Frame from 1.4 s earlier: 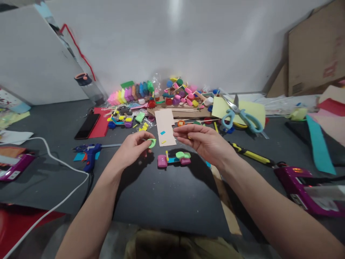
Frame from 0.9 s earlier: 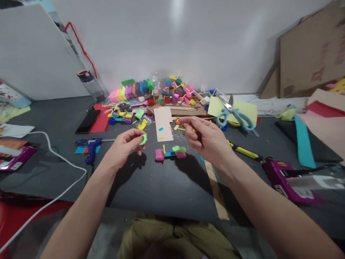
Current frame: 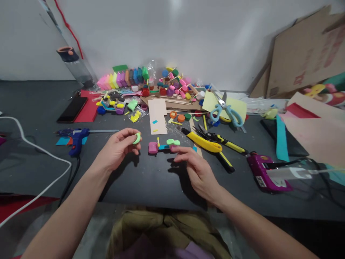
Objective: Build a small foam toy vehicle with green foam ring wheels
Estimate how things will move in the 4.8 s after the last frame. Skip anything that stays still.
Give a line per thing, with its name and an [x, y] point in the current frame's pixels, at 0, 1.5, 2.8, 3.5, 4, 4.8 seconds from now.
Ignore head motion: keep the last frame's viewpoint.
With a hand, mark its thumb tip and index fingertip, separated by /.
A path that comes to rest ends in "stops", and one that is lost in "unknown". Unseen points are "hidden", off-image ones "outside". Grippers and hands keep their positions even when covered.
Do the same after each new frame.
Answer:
light green foam clay disc: [137, 138] [159, 148] [170, 156] [138, 137] [138, 147] [140, 147]
small light green foam clay lump: hidden hidden hidden [208, 147] [198, 145] [186, 166]
small yellow foam clay ball: hidden [177, 166] hidden [165, 157] stops
left hand: [142, 135]/[141, 135] [164, 145]/[162, 145] [180, 158]/[174, 154] [143, 134]/[142, 132] [142, 135]/[142, 147] [148, 135]/[147, 151]
right hand: [185, 160]/[172, 163] [176, 165]/[176, 168] [173, 162]/[169, 155] [207, 143]/[206, 142] [186, 144]/[185, 146] [190, 164]/[180, 157]

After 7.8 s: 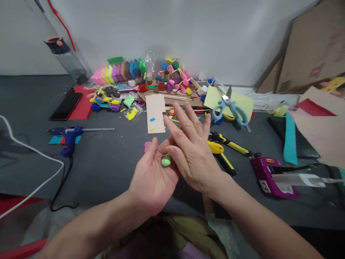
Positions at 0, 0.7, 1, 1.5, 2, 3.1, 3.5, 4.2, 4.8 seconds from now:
light green foam clay disc: [165, 162] [165, 154] [163, 160] [164, 159] [166, 157] [164, 159] [166, 159] [173, 157] [176, 154]
left hand: [158, 138]/[175, 129] [149, 123]/[183, 123] [149, 125]/[182, 123] [157, 122]/[186, 121] [165, 131]/[189, 131] [161, 130]/[185, 130] [160, 127]/[183, 128] unknown
right hand: [165, 141]/[161, 116] [171, 160]/[164, 156] [167, 161]/[162, 152] [166, 161]/[164, 158] [172, 153]/[170, 151] [170, 158]/[164, 152] [167, 161]/[163, 156] [172, 157]/[168, 155] [177, 152]/[171, 154]

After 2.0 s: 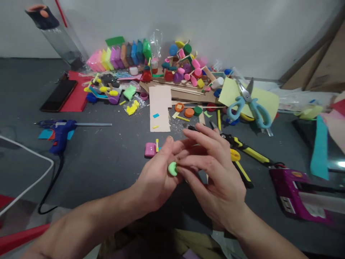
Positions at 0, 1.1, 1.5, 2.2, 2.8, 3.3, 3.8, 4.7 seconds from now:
light green foam clay disc: [172, 169] [170, 171] [173, 173] [181, 168] [186, 166] [194, 154] [195, 152] [190, 151]
left hand: [173, 135]/[205, 137] [168, 133]/[199, 135] [167, 130]/[198, 134] unknown
right hand: [180, 164]/[178, 163] [177, 170]/[170, 163] [173, 173]/[169, 168] [180, 168]/[176, 166] [187, 162]/[179, 165] [197, 156]/[187, 155] [197, 154]/[196, 158] [197, 154]/[192, 154]

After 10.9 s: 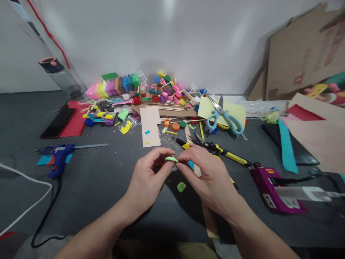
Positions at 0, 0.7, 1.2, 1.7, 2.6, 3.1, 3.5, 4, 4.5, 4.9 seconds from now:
light green foam clay disc: [171, 159] [171, 159] [172, 161] [173, 160] [172, 164] [179, 175] [177, 176] [175, 175] [174, 171] [177, 178]
left hand: [172, 160]/[176, 157] [172, 161]/[175, 158] [169, 162]/[176, 162] [170, 161]/[176, 161] [174, 162]/[176, 165] [180, 172]/[183, 174] [178, 177]/[182, 178] [179, 177]/[185, 177] [177, 169]/[183, 169] [178, 176]/[187, 177]
right hand: [178, 162]/[178, 165] [178, 163]/[178, 164] [179, 163]/[176, 166] [177, 164]/[176, 165] [172, 175]/[170, 151] [171, 177]/[160, 160] [168, 180]/[156, 161] [165, 181]/[157, 161] [168, 176]/[160, 161] [167, 180]/[162, 171]

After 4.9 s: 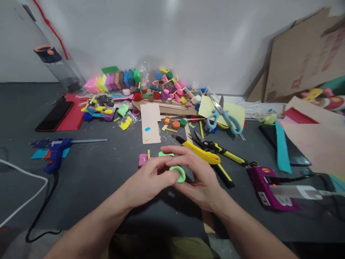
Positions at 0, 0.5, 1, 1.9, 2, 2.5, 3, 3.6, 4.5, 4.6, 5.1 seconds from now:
light green foam clay disc: [178, 174] [177, 171] [178, 172] [174, 163] [173, 164] [172, 166] [175, 169] [171, 163] [170, 164] [170, 163] [170, 167]
left hand: [179, 173]/[188, 174] [180, 168]/[191, 170] [179, 170]/[186, 177] [178, 169]/[183, 171] [177, 168]/[180, 174] [175, 170]/[181, 176] [169, 145]/[190, 161] [158, 142]/[188, 151] [160, 141]/[186, 151] [159, 142]/[184, 151] [156, 139]/[186, 144]
right hand: [168, 176]/[164, 167] [170, 172]/[162, 164] [170, 173]/[163, 164] [178, 163]/[176, 160] [178, 163]/[176, 161] [178, 164]/[175, 163] [178, 161]/[173, 162] [177, 173]/[171, 168] [173, 171]/[170, 171] [172, 171]/[169, 171] [167, 174]/[165, 160]

